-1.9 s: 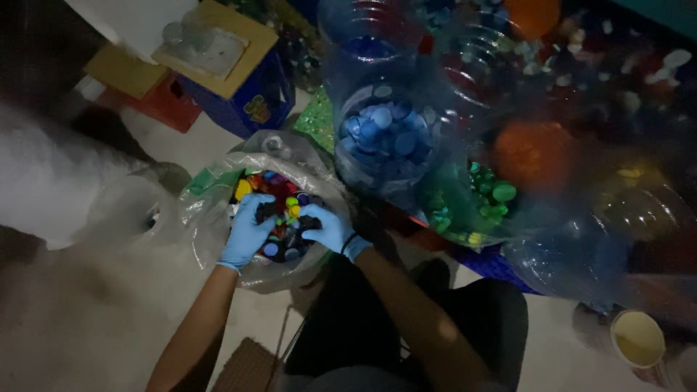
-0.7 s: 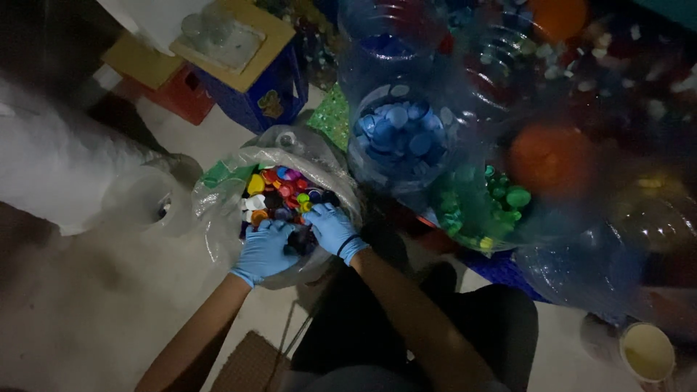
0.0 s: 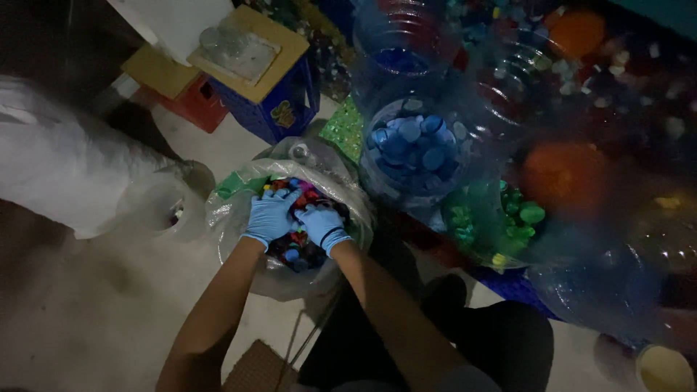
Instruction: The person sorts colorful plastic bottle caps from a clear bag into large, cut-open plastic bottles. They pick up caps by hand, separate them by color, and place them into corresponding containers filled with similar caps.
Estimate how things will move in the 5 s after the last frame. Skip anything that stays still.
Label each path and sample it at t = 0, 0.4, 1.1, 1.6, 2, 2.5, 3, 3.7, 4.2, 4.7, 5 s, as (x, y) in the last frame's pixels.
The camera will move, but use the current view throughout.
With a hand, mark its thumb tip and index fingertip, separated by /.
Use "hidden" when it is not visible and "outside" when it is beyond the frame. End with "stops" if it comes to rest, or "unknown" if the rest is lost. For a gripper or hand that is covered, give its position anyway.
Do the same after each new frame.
red bottle cap: hidden hidden hidden hidden (298, 209) (291, 217) (293, 214) (384, 172) hidden hidden hidden
left hand: (298, 223)/(299, 192) (298, 221)/(294, 204) (303, 217)/(301, 208) (299, 222)/(297, 209) (300, 212)/(302, 203) (294, 217)/(294, 207) (294, 215)/(292, 205) (395, 182)/(397, 150) (411, 111)/(412, 89) (312, 195)/(319, 184) (315, 233)/(311, 212)
right hand: (302, 227)/(297, 215) (308, 224)/(307, 209) (319, 220)/(317, 207) (311, 218)/(310, 215) (312, 225)/(310, 217) (308, 230)/(306, 221) (305, 221)/(302, 208) (372, 177)/(375, 160) (530, 70)/(549, 55) (457, 112)/(454, 104) (333, 211)/(330, 198)

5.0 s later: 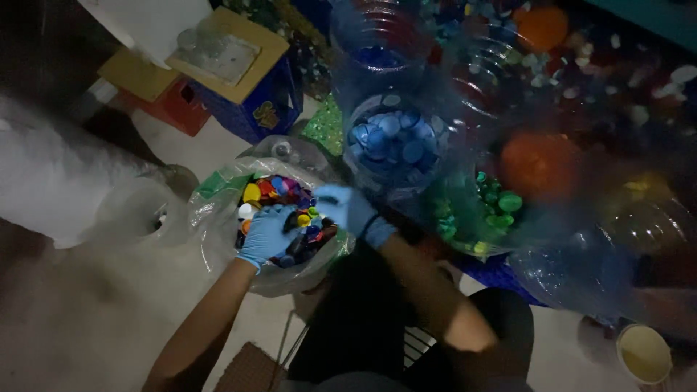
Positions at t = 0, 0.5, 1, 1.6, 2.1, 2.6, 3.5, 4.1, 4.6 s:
white bottle cap: hidden hidden hidden (315, 205) (304, 200) (312, 171) (327, 113) (363, 64) (394, 200)
left hand: (301, 229)/(297, 208) (313, 206)/(314, 201) (315, 208)/(309, 201) (316, 210)/(311, 203) (302, 201)/(301, 194) (311, 204)/(308, 200) (330, 87)/(335, 91) (369, 40)/(377, 35) (409, 198)/(415, 167)
right hand: (317, 205)/(314, 192) (312, 238)/(312, 232) (310, 240)/(305, 226) (304, 238)/(307, 235) (309, 222)/(310, 217) (311, 216)/(310, 193) (304, 240)/(300, 224) (311, 241)/(307, 224) (406, 215)/(429, 182)

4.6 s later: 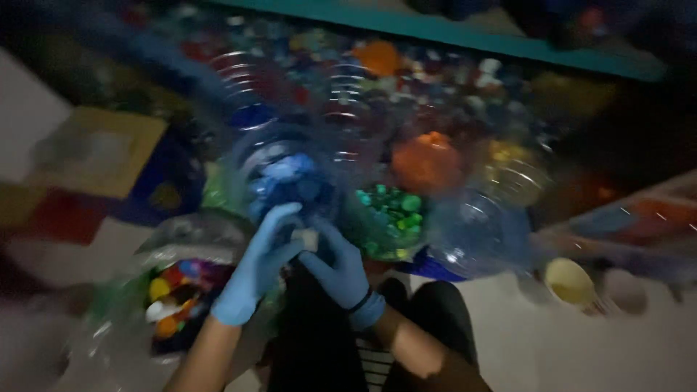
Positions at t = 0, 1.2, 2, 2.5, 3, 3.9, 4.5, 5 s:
white bottle cap: (307, 238) (506, 205) (490, 243) (481, 266) stops
right hand: (302, 255)/(315, 217) (517, 214)/(530, 206) (552, 218)/(561, 204) (420, 261)/(412, 246) (246, 308)/(244, 280) (240, 312)/(243, 309) (228, 300)/(215, 290) (213, 296)/(201, 279)

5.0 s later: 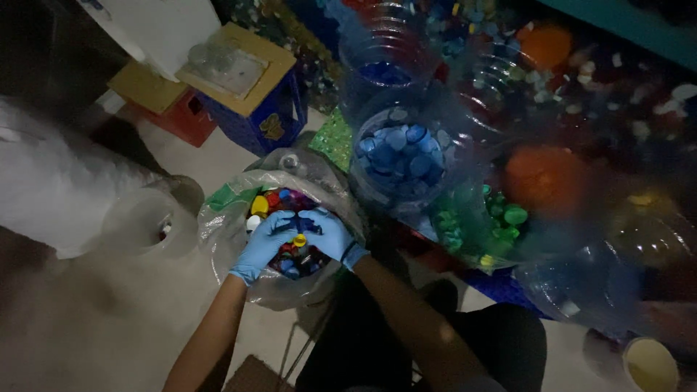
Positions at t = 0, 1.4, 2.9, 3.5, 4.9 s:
bunch of dark blue bottle caps: (306, 224) (333, 233) (321, 229) (325, 212) hidden
left hand: (296, 228)/(295, 214) (298, 241)/(294, 238) (311, 222)/(309, 217) (310, 208)/(310, 204) (267, 219)/(263, 204)
right hand: (303, 232)/(299, 214) (323, 243)/(325, 225) (312, 235)/(316, 215) (309, 219)/(311, 199) (364, 102)/(342, 97)

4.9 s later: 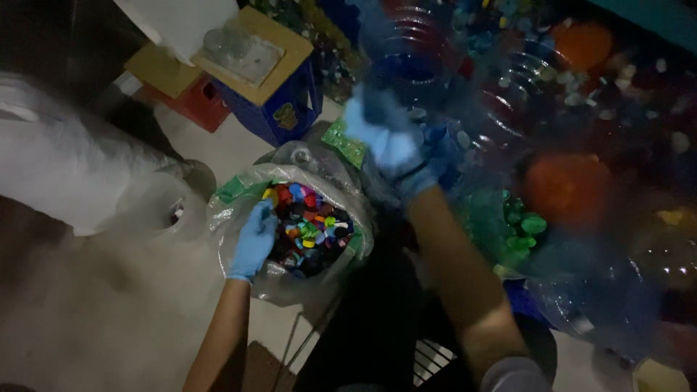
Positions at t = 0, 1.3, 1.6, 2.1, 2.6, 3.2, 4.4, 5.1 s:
light blue bottle cap: hidden hidden (310, 256) (306, 233) (328, 252) hidden hidden hidden
left hand: (278, 219)/(276, 203) (305, 255)/(309, 240) (313, 259)/(312, 253) (318, 234)/(311, 226) (335, 258)/(332, 241) (297, 271)/(297, 255) (291, 257)/(291, 259) (309, 229)/(311, 217)
right hand: (388, 105)/(364, 97) (317, 231)/(323, 220) (365, 187)/(369, 178) (401, 191)/(408, 175) (330, 252)/(332, 231) (427, 170)/(439, 167) (309, 248)/(307, 245) (377, 200)/(384, 196)

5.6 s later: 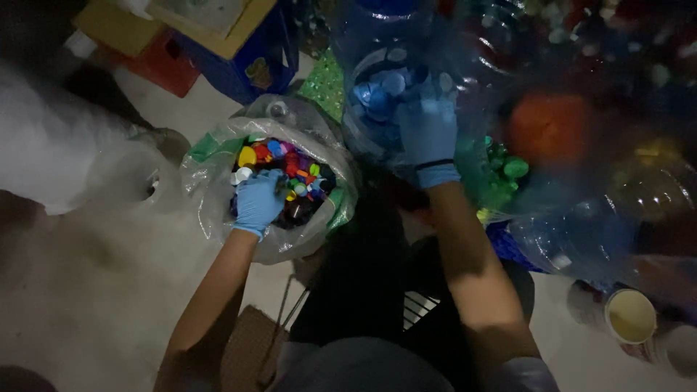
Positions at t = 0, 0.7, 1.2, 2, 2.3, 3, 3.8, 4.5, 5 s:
blue bottle cap: hidden hidden hidden hidden hidden (287, 161) (319, 165) (295, 185) (300, 189)
left hand: (282, 185)/(280, 178) (320, 191)/(324, 188) (287, 167)/(289, 162) (284, 151)/(280, 152) (286, 167)/(280, 161) (289, 168)/(285, 168) (321, 166)/(314, 163) (289, 178)/(285, 168) (293, 187)/(285, 162)
right hand: (397, 105)/(408, 100) (318, 211)/(319, 186) (376, 146)/(378, 129) (372, 168)/(372, 152) (339, 195)/(339, 180) (323, 201)/(324, 187) (323, 176)/(332, 149) (294, 188)/(290, 173) (296, 196)/(287, 178)

